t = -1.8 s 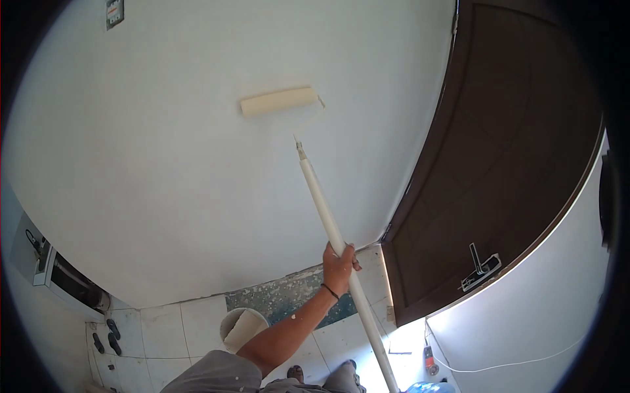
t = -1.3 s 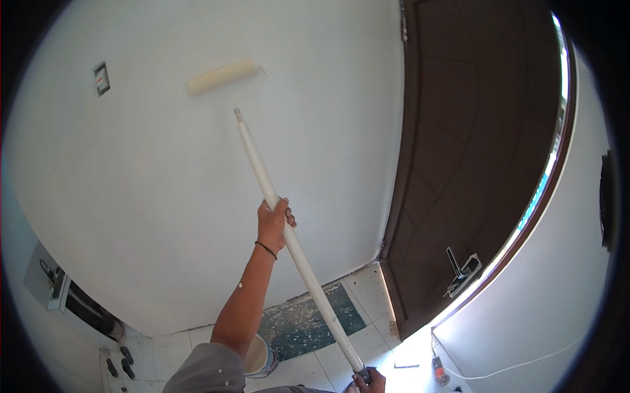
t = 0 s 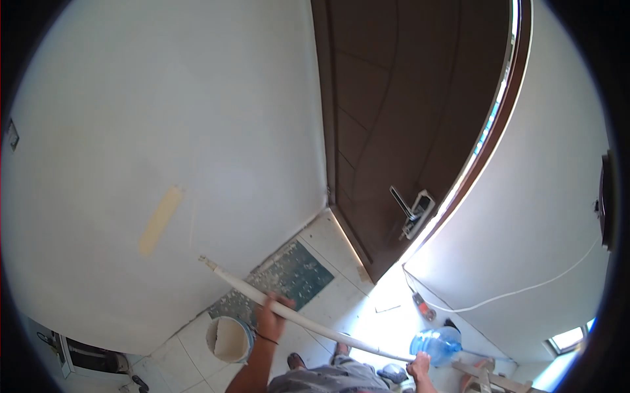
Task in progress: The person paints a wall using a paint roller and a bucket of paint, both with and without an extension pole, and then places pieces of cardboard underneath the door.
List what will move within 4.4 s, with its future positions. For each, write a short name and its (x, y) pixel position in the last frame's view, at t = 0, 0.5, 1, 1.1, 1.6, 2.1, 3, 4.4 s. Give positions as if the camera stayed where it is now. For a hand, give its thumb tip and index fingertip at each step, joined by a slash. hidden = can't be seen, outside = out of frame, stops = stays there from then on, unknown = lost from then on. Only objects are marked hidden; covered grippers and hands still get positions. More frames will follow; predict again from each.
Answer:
paint roller: (161, 221) (183, 314) (184, 328) (182, 330) (166, 326) (163, 323) (178, 327) (179, 321)
white extension pole: (300, 320) (330, 336) (304, 321) (289, 321) (220, 320) (209, 321) (216, 335) (219, 336)
left hand: (272, 293)/(274, 296) (253, 321)/(256, 324) (241, 323)/(243, 324) (234, 322)/(238, 325) (218, 327)/(222, 328) (212, 321)/(218, 326) (225, 335)/(230, 335) (228, 335)/(230, 333)
right hand: (408, 363)/(416, 357) (456, 312)/(462, 302) (466, 250)/(472, 243) (445, 248)/(450, 238) (246, 288)/(227, 270) (206, 293)/(191, 264) (179, 333)/(176, 323) (187, 332)/(182, 320)

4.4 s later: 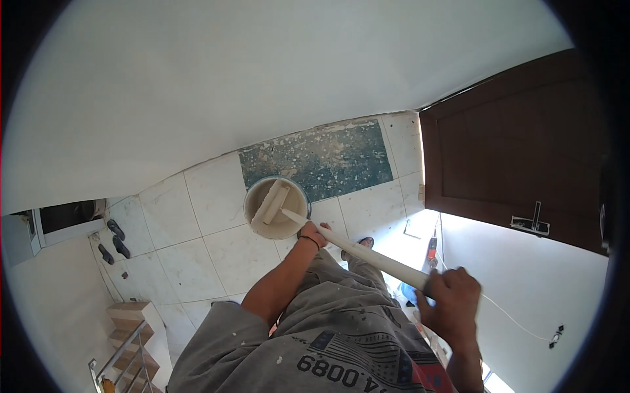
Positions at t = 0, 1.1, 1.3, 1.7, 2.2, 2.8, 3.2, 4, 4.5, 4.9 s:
paint roller: (277, 203) (281, 203) (282, 202) (285, 204) (291, 203) stops
white extension pole: (362, 253) (359, 252) (384, 260) (366, 254) (370, 256) (372, 259) (368, 259) (392, 262) (396, 270) (366, 257)
left hand: (313, 222)/(317, 220) (316, 223)/(316, 218) (323, 226)/(333, 229) (318, 223)/(320, 220) (319, 221)/(325, 222) (320, 224)/(321, 221) (317, 220)/(319, 220) (327, 226)/(333, 224) (332, 228)/(333, 225) (316, 215)/(314, 215)
right hand: (422, 296)/(432, 281) (422, 291)/(429, 277) (465, 308)/(477, 288) (430, 290)/(438, 278) (438, 295)/(446, 285) (441, 298)/(449, 287) (434, 292)/(439, 285) (474, 302)/(485, 290) (483, 318)/(497, 299) (442, 299)/(446, 289)

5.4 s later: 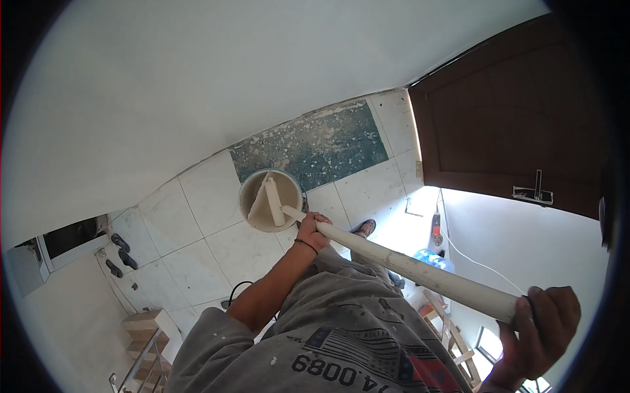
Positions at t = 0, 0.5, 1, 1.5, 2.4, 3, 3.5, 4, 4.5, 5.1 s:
paint roller: (275, 201) (276, 201) (275, 204) (272, 212) (293, 226) (435, 234) (473, 140) (458, 95) (447, 87) (438, 80)
white extension pole: (384, 256) (366, 239) (345, 240) (389, 254) (410, 246) (487, 269) (495, 227) (485, 182) (475, 162) (464, 146)
left hand: (317, 211)/(314, 215) (304, 204)/(307, 204) (299, 209)/(302, 209) (313, 214)/(315, 214) (321, 213)/(324, 213) (392, 229)/(397, 225) (456, 175)/(455, 178) (445, 139)/(444, 143) (438, 129)/(441, 134) (429, 119)/(432, 125)
right hand: (506, 318)/(529, 306) (450, 282)/(454, 266) (396, 281)/(407, 270) (495, 314)/(518, 288) (510, 284)/(528, 267) (543, 293)/(547, 283) (524, 287)/(528, 282) (528, 244)/(530, 243) (519, 212)/(519, 214) (505, 186)/(506, 189)

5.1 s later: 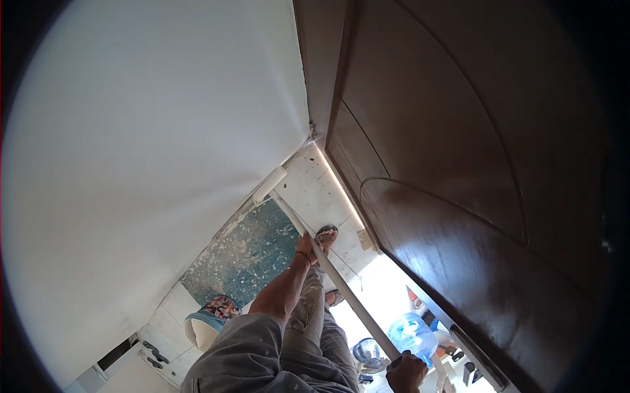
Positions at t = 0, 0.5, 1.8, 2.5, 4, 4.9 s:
paint roller: (270, 184) (282, 168) (282, 167) (269, 172) (236, 289) hidden
white extension pole: (340, 282) (351, 271) (353, 264) (342, 264) (416, 377) outside
left hand: (303, 229)/(311, 233) (317, 218)/(327, 224) (317, 215)/(330, 221) (311, 219)/(320, 222) (333, 260)/(345, 263) unknown
right hand: (399, 359)/(402, 362) (411, 351)/(414, 353) (424, 344)/(428, 345) (413, 347)/(418, 348) outside outside

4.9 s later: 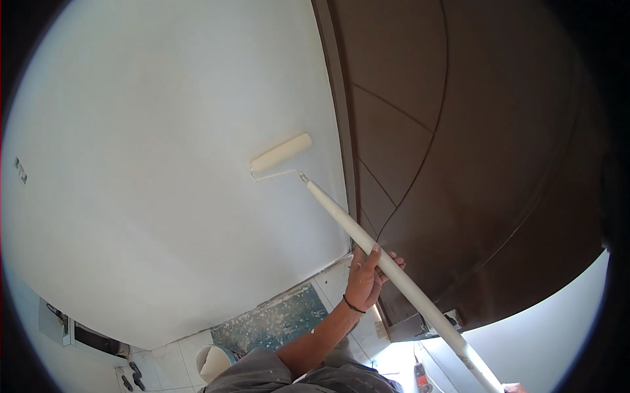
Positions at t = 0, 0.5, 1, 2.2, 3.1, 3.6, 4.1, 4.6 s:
paint roller: (281, 153) (276, 111) outside (42, 280) hidden hidden hidden hidden
white extension pole: (399, 278) (402, 284) (406, 291) outside outside outside hidden hidden

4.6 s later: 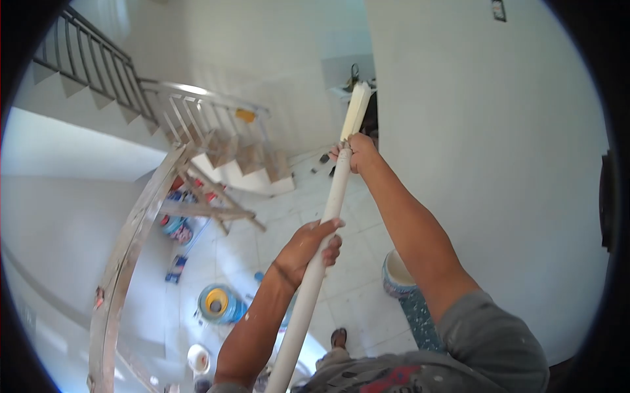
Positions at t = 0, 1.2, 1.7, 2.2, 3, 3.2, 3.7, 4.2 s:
paint roller: (355, 112) (396, 215) (405, 246) (410, 264) (411, 256) (413, 251) (412, 255) (415, 245)
white extension pole: (313, 280) (281, 201) (329, 177) (352, 166) (348, 211) (348, 216) (344, 225) (348, 231)
left hand: (338, 227)/(341, 233) (226, 131)/(230, 129) unknown
right hand: (350, 139)/(343, 143) (400, 248)/(399, 251) unknown

